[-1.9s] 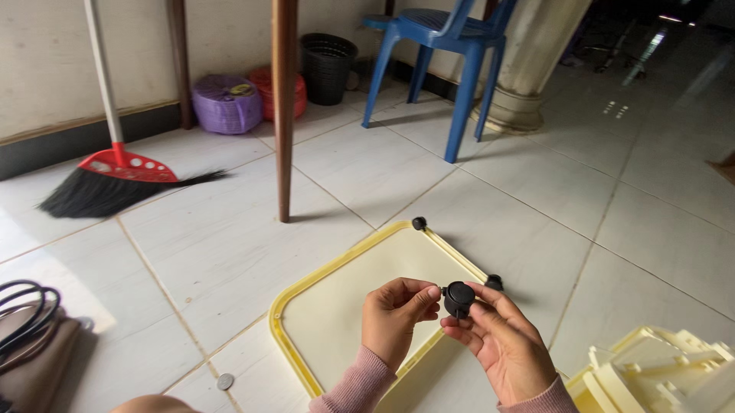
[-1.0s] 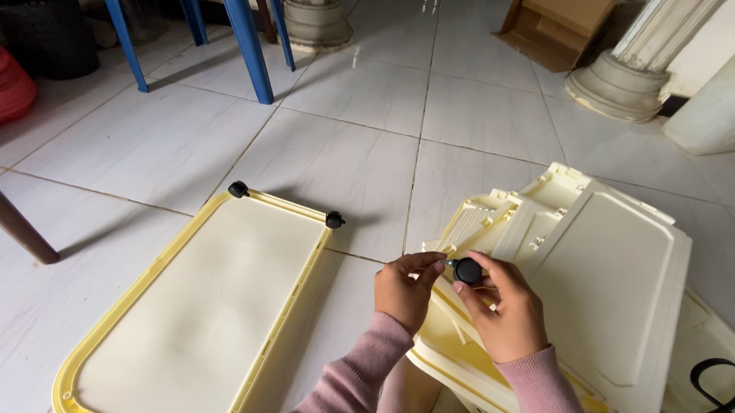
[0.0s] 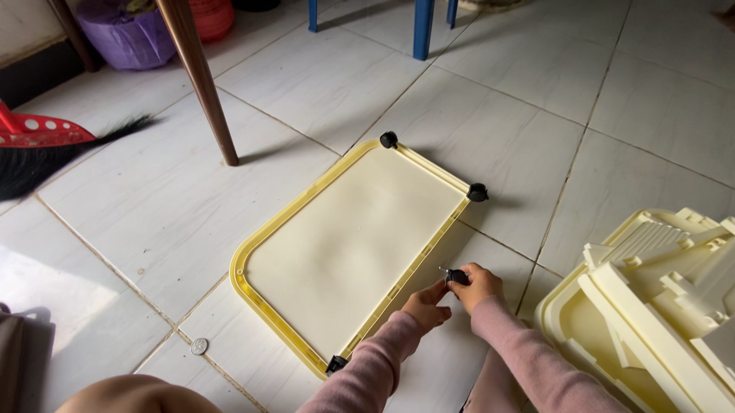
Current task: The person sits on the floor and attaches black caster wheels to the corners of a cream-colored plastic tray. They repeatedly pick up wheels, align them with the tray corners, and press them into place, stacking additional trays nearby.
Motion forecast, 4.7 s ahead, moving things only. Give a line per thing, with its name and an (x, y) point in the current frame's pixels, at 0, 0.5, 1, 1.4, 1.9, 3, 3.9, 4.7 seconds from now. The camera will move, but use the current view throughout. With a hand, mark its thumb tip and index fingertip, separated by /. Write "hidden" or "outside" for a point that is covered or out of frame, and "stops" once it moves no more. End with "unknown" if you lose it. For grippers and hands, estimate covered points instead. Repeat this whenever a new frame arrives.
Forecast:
cream plastic tray with yellow rim: (350, 249) (350, 249) (350, 249) (350, 249) (358, 224) (281, 196) (307, 206) (281, 211)
black caster wheel: (457, 276) (433, 279) stops
black caster wheel: (336, 365) (336, 365) (336, 365) (336, 365) hidden (213, 264) (242, 279) (225, 282)
black caster wheel: (478, 193) (478, 193) (478, 193) (478, 193) (478, 193) (448, 200) (459, 224) hidden
black caster wheel: (388, 140) (388, 140) (388, 140) (388, 140) (388, 140) (380, 125) (397, 142) (402, 165)
left hand: (446, 314)/(443, 281) (442, 305)/(436, 272) (323, 275)/(331, 242) (296, 273)/(301, 250) (288, 304)/(282, 310) (179, 234)/(216, 244) (208, 245)/(230, 265) (176, 239)/(211, 260)
right hand: (452, 286)/(460, 275) (463, 284)/(463, 259) (415, 240)/(403, 223) (308, 269)/(299, 244) (300, 379)/(302, 338) (198, 269)/(233, 267) (234, 283)/(249, 271) (226, 294)/(223, 283)

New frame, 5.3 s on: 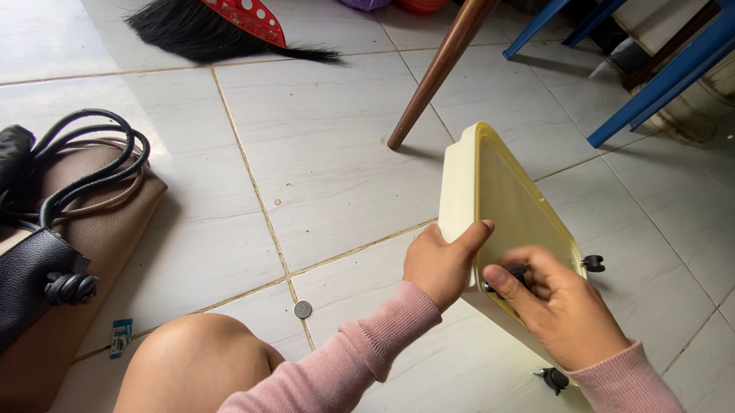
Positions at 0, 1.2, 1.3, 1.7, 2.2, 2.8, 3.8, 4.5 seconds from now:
cream plastic tray with yellow rim: (511, 229) (532, 235) (516, 245) (486, 207) (483, 218) (494, 220) (492, 223) (519, 237)
black caster wheel: (511, 276) (613, 351) (650, 352) outside (637, 330) (551, 300) (535, 360) (554, 406)
black caster wheel: hidden hidden (687, 323) (624, 290) (622, 290) (620, 290) (639, 284) (649, 295)
black caster wheel: (593, 264) (619, 261) (603, 226) (570, 175) (568, 191) (577, 185) (597, 182) (634, 203)
left hand: (487, 224)/(465, 250) (478, 265)/(455, 234) (418, 208)/(420, 208) (419, 211)/(414, 207) (415, 224)/(411, 247) (430, 236)/(422, 250) (432, 266)/(398, 241) (542, 378)/(554, 345)
right hand: (492, 280)/(495, 279) (594, 310)/(584, 349) (689, 319)/(675, 364) outside (664, 302)/(633, 347) (597, 306)/(562, 288) (581, 375)/(565, 365) (576, 412)/outside

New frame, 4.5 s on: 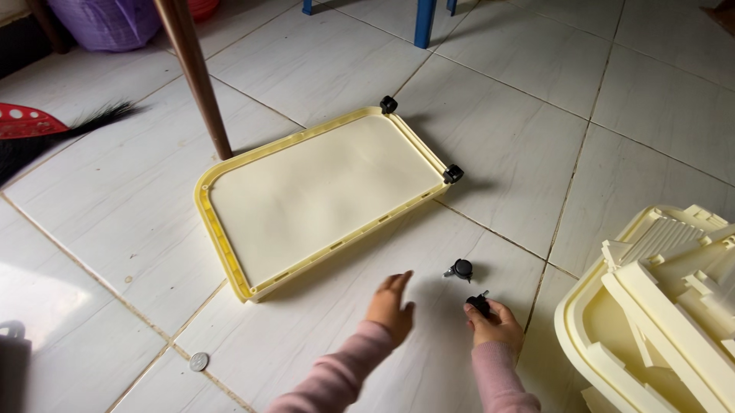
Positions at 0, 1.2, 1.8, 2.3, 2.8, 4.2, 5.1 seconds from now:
cream plastic tray with yellow rim: (322, 195) (334, 199) (288, 234) (244, 235) (252, 258) (256, 242) (256, 242)
black caster wheel: (479, 305) (515, 257) stops
black caster wheel: (452, 173) (475, 171) (436, 244) (384, 277) (395, 230) (490, 275) (505, 275)
black caster wheel: (388, 104) (413, 102) (389, 148) (356, 168) (359, 186) (374, 167) (374, 167)
left hand: (410, 302)/(408, 267) (430, 227)/(430, 188) (344, 282)/(369, 263) (362, 267)/(343, 236) (365, 276)/(350, 246) (484, 282)/(486, 258) (489, 275)/(488, 247)
right hand: (466, 308)/(481, 302) (511, 293)/(522, 274) (441, 283)/(449, 249) (371, 281)/(387, 269) (368, 233)/(389, 236) (500, 286)/(501, 274) (514, 301)/(528, 287)

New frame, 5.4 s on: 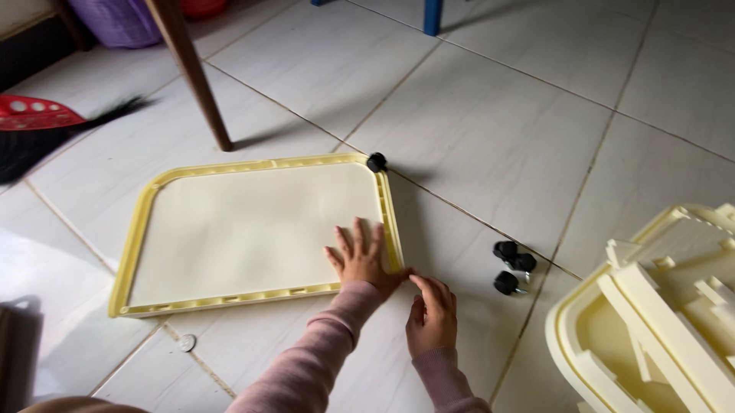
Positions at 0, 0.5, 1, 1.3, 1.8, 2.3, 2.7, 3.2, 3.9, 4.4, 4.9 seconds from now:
cream plastic tray with yellow rim: (262, 235) (283, 252) (270, 247) (270, 247) (270, 247) (270, 247) (276, 247) (275, 248) (232, 300) (225, 297) (238, 301)
black caster wheel: (376, 162) (413, 209) (396, 206) (396, 206) (392, 200) (397, 201) (401, 204) (407, 216) (379, 240) (385, 242) (400, 240)
left hand: (413, 266)/(375, 221) (423, 353)/(399, 278) (400, 250)/(374, 210) (410, 283)/(390, 215) (411, 283)/(389, 215) (410, 282)/(389, 214) (410, 284)/(391, 216) (410, 289)/(395, 220) (387, 277)/(366, 227) stops
right hand: (422, 297)/(418, 276) (433, 278)/(429, 264) (429, 243)/(437, 226) (411, 229)/(434, 195) (390, 208)/(418, 207) (401, 210)/(423, 209) (404, 211)/(423, 214) (407, 214)/(428, 212) (380, 244)/(408, 241) (384, 247)/(407, 249) (409, 250)/(419, 235)

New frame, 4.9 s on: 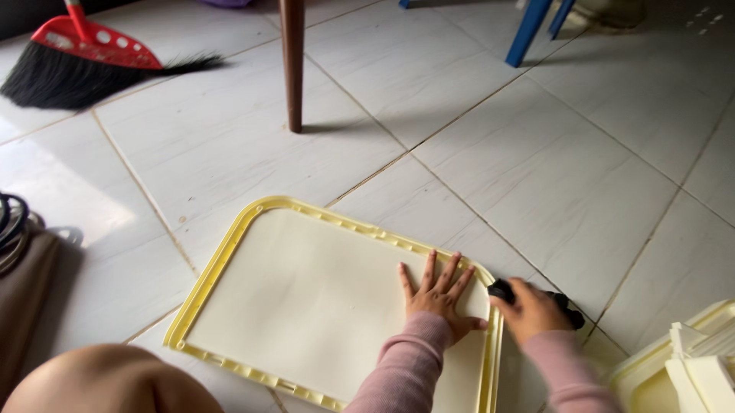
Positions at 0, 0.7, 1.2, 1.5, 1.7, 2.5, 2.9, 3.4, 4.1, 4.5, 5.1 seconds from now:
cream plastic tray with yellow rim: (339, 315) (329, 315) (328, 304) (335, 302) (335, 298) (348, 294) (346, 301) (349, 310) (348, 316) (352, 289) (335, 313)
black caster wheel: (501, 291) (493, 266) (497, 270) (498, 274) (501, 267) (510, 272) (519, 281) hidden hidden (549, 266) (565, 316)
left hand: (488, 330)/(469, 268) (487, 319)/(460, 252) (483, 314)/(459, 250) (484, 317)/(461, 253) (484, 320)/(464, 256) (486, 326)/(470, 265) (488, 327)/(470, 264) (494, 329)/(474, 262) (496, 339)/(499, 274) (520, 306)/(523, 225) (544, 286)/(538, 252)
right hand: (497, 300)/(509, 286) (476, 267)/(505, 276) (481, 266)/(495, 272) (483, 274)/(503, 277) (492, 277)/(515, 284) (506, 284)/(526, 290) (526, 278)/(541, 260) (498, 285)/(518, 299) (496, 295)/(515, 301) (527, 264)/(549, 272) (599, 294)/(558, 297)

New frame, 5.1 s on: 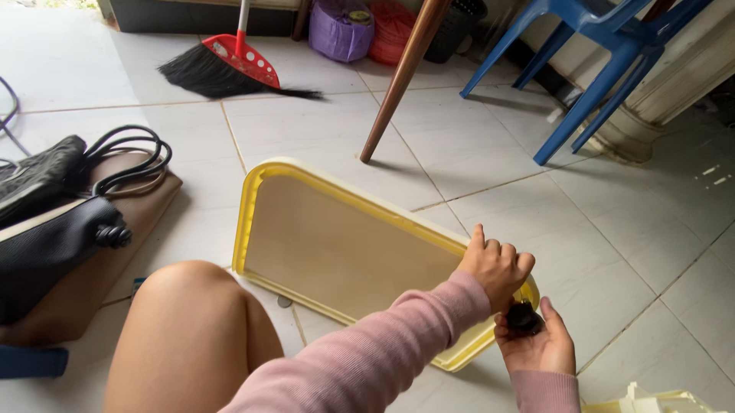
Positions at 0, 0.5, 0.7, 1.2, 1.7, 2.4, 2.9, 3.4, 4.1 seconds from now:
cream plastic tray with yellow rim: (373, 262) (373, 279) (375, 275) (354, 285) (358, 284) (364, 276) (375, 273) (375, 273) (376, 291)
black caster wheel: (523, 318) (525, 326) (526, 334) (560, 332) (515, 332) (517, 343) stops
left hand: (510, 288)/(510, 261) (510, 311)/(520, 283) (509, 292)/(512, 268) (488, 294)/(478, 256) (491, 290)/(479, 255) (497, 279)/(494, 271) (524, 332)/(527, 328) (523, 321)/(528, 312) (305, 216)/(271, 222)
right hand: (546, 300)/(520, 301) (546, 309)/(524, 312) (544, 314)/(526, 313) (642, 333)/(566, 329) (523, 341)/(511, 326) (517, 344)/(519, 338) (508, 353)/(521, 345) (502, 350)/(510, 351) (461, 354)/(471, 365)

